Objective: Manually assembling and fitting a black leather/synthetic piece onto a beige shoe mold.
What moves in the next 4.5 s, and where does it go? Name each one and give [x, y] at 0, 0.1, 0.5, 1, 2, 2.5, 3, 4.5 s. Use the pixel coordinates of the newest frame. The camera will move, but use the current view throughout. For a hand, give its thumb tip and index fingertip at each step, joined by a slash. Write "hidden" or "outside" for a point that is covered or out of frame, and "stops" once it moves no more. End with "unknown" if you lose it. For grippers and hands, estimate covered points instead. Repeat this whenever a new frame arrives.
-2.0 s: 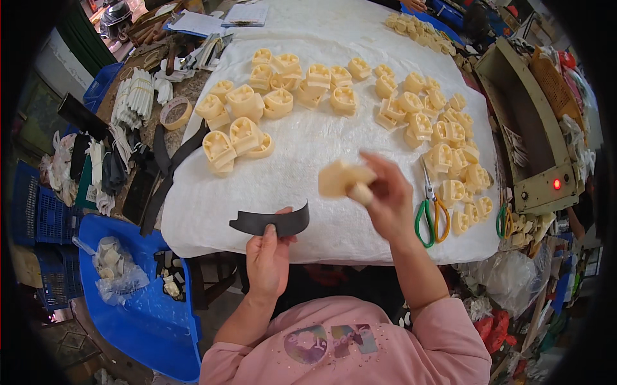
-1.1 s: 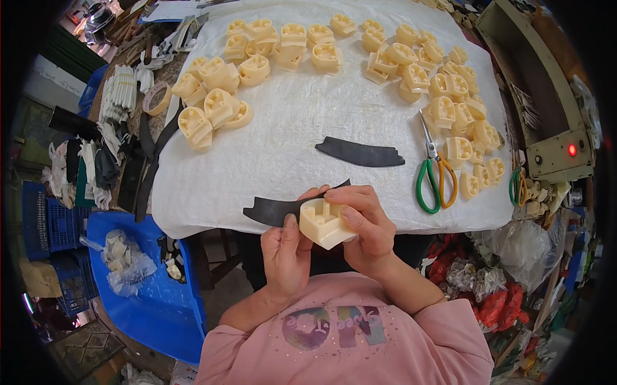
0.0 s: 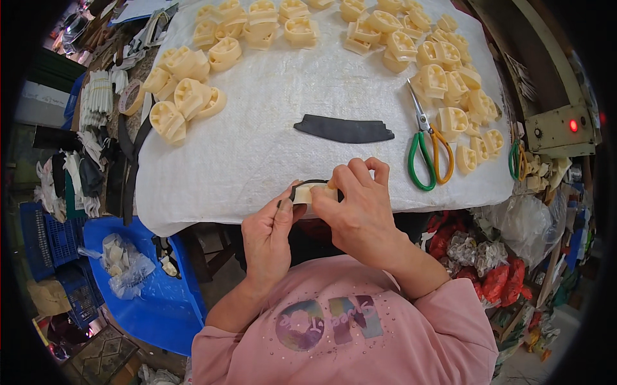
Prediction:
beige heel mold: [314, 194] [315, 194] [313, 196] [306, 206] [317, 213] [299, 202] [310, 220] [314, 200]
black leather strip: [308, 182] [310, 180] [300, 186] [298, 196] [305, 209] [286, 184] [321, 196] [328, 190]
left hand: [288, 200]/[298, 185] [293, 202]/[296, 186] [280, 198]/[304, 173] [304, 211]/[319, 193] [308, 210]/[299, 207] [290, 215]/[291, 217] [302, 231]/[298, 234] [312, 207]/[302, 204]
right hand: [329, 210]/[321, 202] [328, 210]/[320, 203] [328, 207]/[316, 196] [324, 218]/[314, 214] [329, 221]/[316, 207] [314, 230]/[308, 212] [350, 197]/[338, 187] [339, 191]/[329, 161]

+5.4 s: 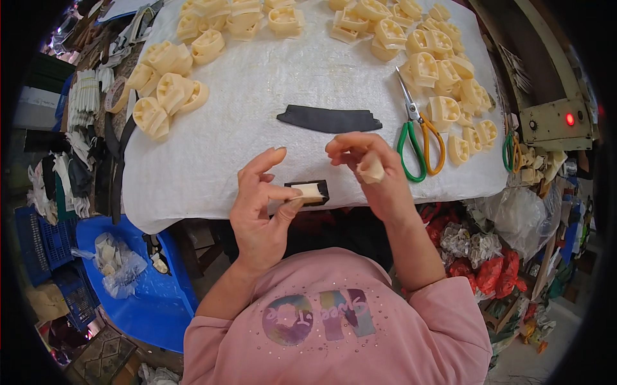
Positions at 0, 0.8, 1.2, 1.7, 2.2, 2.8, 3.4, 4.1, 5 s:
beige heel mold: [307, 193] [297, 196] [316, 213] [291, 193] [291, 180] [299, 193] [305, 191] [280, 178] [308, 202]
black leather strip: [320, 189] [285, 174] [285, 170] [285, 165] [271, 171] [303, 171] [314, 208] [292, 171] [325, 210]
left hand: [304, 196]/[296, 192] [288, 192]/[299, 159] [277, 198]/[306, 155] [276, 182]/[274, 142] [255, 184]/[259, 135] [304, 207]/[288, 156] [312, 197]/[293, 163] [294, 185]/[281, 160] [295, 211]/[290, 214]
right hand: [356, 161]/[336, 145] [302, 216]/[299, 171] [305, 185]/[299, 194] [306, 200]/[289, 160] [303, 187]/[313, 139] [308, 160]/[300, 167] [313, 171]/[301, 162] [311, 179]/[307, 135] [313, 180]/[297, 181]

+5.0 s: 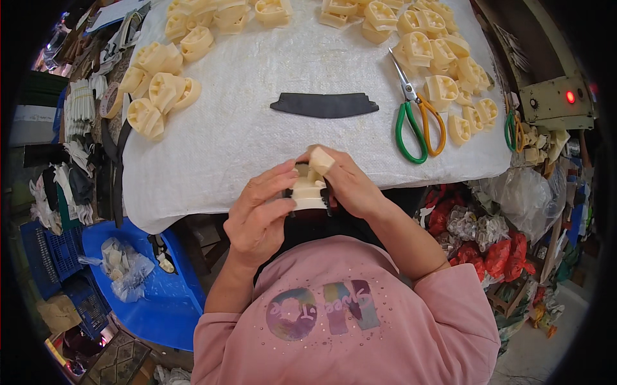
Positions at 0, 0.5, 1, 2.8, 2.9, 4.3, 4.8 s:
beige heel mold: [308, 189] [304, 192] [289, 184] hidden hidden hidden hidden
black leather strip: [326, 196] [321, 194] [303, 184] hidden hidden hidden hidden
black leather strip: [324, 105] [324, 105] [324, 105] [391, 49] [385, 51] [196, 145] [176, 160]
beige heel mold: [166, 90] [166, 90] [166, 90] [166, 90] [166, 90] [173, 86] [246, 77]
left hand: [295, 199]/[290, 201] [293, 199]/[286, 203] [271, 192]/[270, 195] [328, 132]/[327, 105] [328, 128]/[322, 100] [179, 151]/[188, 133] [176, 151]/[185, 134]
right hand: [312, 166]/[297, 168] [328, 204]/[313, 183] [309, 186]/[299, 170] [400, 66]/[394, 48] [389, 69]/[381, 50] [204, 94]/[178, 83] [281, 90]/[248, 72]

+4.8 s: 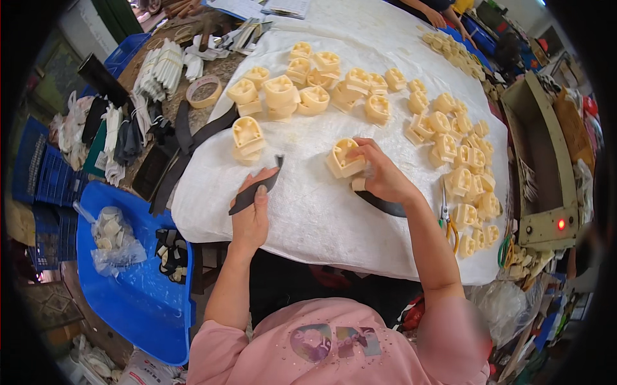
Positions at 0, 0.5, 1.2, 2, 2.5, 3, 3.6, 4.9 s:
black leather strip: [256, 191] [315, 179] [292, 199] [308, 218] [334, 237] [344, 242] [345, 236] [357, 255]
beige heel mold: hidden hidden [338, 201] [370, 240] [369, 262] [370, 261] [363, 249] [366, 255]
beige heel mold: [345, 157] [361, 138] [352, 162] stops
beige heel mold: hidden [354, 162] [327, 186] [329, 192] stops
left hand: [267, 186]/[276, 174] [310, 176]/[327, 159] [289, 197]/[297, 169] [306, 217]/[317, 203] [329, 236]/[351, 224] [336, 243]/[356, 228] [323, 235]/[338, 225] [350, 257]/[355, 245]
right hand: [362, 179]/[348, 154] [363, 160]/[364, 142] [343, 202]/[334, 184] [374, 247]/[375, 228] [371, 259]/[390, 253] [373, 258]/[390, 250] [371, 258]/[380, 246] [370, 265]/[371, 251]

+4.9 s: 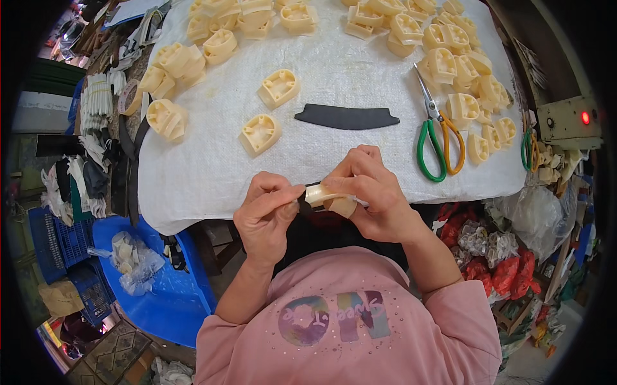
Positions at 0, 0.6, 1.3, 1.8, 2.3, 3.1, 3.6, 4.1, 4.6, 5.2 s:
black leather strip: [305, 199] [302, 198] [308, 203] [307, 159] [334, 178] [333, 177] [329, 180] [342, 203] [344, 182] [346, 155]
beige heel mold: [322, 194] [325, 193] [328, 197] [305, 189] [329, 197] [329, 195] [336, 198] [334, 192] [349, 199] [354, 183]
left hand: [299, 203]/[300, 187] [320, 196]/[310, 187] [320, 199]/[315, 193] [301, 208]/[294, 210] [324, 217]/[327, 215] [321, 208]/[323, 210] [326, 211]/[324, 213] [331, 203]/[322, 195] [344, 206]/[336, 194] [334, 228]/[333, 182]
right hand: [339, 204]/[325, 189] [344, 202]/[329, 185] [339, 205]/[327, 191] [353, 212]/[344, 190] [365, 191]/[354, 184] [362, 175]/[346, 154] [342, 199]/[327, 155] [345, 195]/[339, 180] [354, 188]/[359, 186] [355, 209]/[355, 148]

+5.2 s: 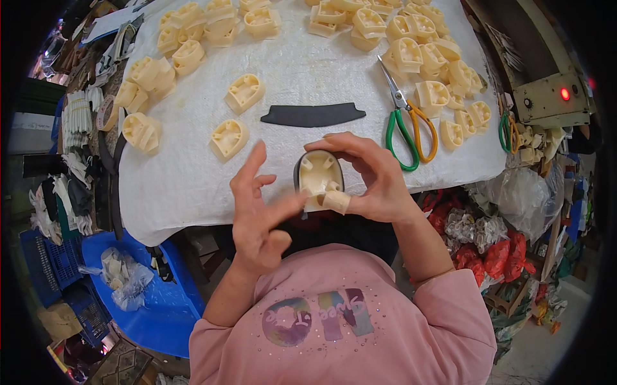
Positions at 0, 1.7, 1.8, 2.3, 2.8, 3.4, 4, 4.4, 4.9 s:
black leather strip: [308, 153] [270, 167] [264, 170] [294, 207] [308, 217] [306, 198] [299, 162] [283, 184] [316, 205]
beige heel mold: [319, 179] [289, 188] [284, 185] [292, 187] [306, 197] [293, 181] [313, 174] [301, 192] [299, 196]
left hand: [302, 225]/[297, 180] [232, 182]/[265, 145] [219, 185]/[258, 139] [307, 210]/[281, 162] [310, 207]/[296, 171] [311, 183]/[276, 165] [303, 205]/[308, 193] [286, 207]/[281, 204] [288, 207]/[289, 206]
right hand: [323, 205]/[317, 145] [304, 185]/[286, 151] [301, 181]/[297, 145] [312, 171]/[302, 156] [308, 169]/[302, 170] [311, 164]/[297, 149] [321, 146]/[306, 135] [296, 167]/[285, 172] [293, 163]/[285, 181]

